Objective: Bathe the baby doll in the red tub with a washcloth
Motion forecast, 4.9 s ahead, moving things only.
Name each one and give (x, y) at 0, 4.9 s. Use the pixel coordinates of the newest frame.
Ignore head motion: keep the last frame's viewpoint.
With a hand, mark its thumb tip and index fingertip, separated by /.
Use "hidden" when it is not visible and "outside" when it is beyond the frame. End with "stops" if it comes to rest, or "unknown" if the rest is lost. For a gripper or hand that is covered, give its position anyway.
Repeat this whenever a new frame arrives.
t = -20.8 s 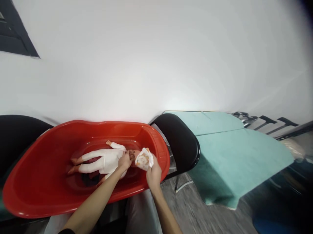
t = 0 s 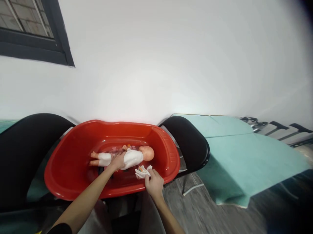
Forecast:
white patterned washcloth: (143, 172) (137, 167)
left hand: (123, 166)/(126, 153) (135, 173)/(134, 168)
right hand: (149, 175)/(146, 174) (133, 174)/(135, 170)

